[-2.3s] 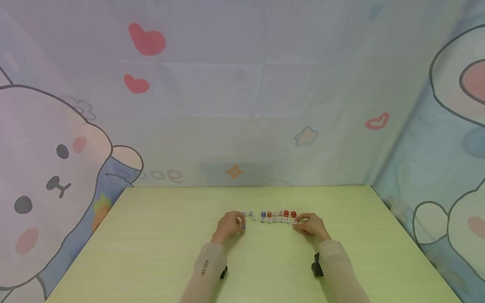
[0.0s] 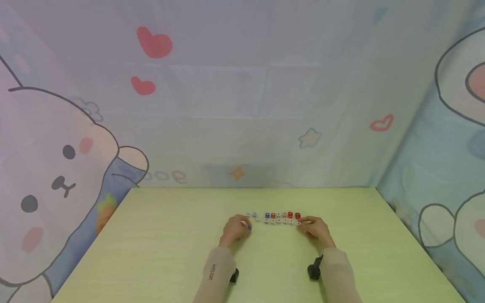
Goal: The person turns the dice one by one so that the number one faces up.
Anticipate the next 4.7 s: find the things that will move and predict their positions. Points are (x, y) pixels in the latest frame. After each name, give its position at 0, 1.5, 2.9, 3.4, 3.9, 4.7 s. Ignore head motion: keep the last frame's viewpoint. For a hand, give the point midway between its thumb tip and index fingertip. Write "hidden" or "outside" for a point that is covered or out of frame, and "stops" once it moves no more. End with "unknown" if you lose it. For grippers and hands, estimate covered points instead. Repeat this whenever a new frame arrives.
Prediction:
small blue die: (249, 228) (249, 228) (262, 215) stops
left hand: (249, 225) (248, 224) (260, 212) (259, 208) (247, 207) (248, 213)

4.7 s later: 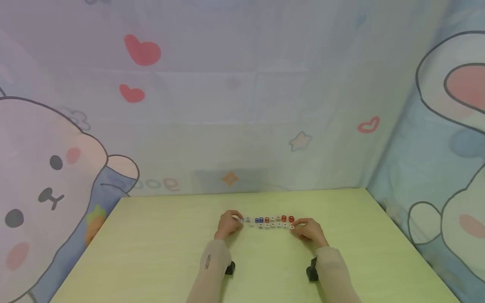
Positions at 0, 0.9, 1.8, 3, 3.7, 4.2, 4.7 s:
small white die: (241, 221) (240, 228) (241, 226) (240, 227) (257, 221) (254, 224) (255, 225)
left hand: (241, 218) (239, 224) (241, 223) (240, 223) (257, 217) (253, 220) (249, 217)

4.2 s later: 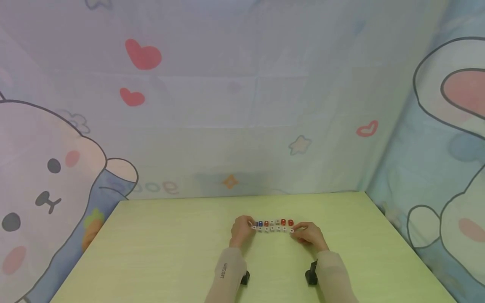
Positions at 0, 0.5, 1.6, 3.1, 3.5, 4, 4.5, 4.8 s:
left hand: (252, 223) (249, 220) (242, 220) (241, 219) (241, 220) (241, 220) (241, 221) (245, 216)

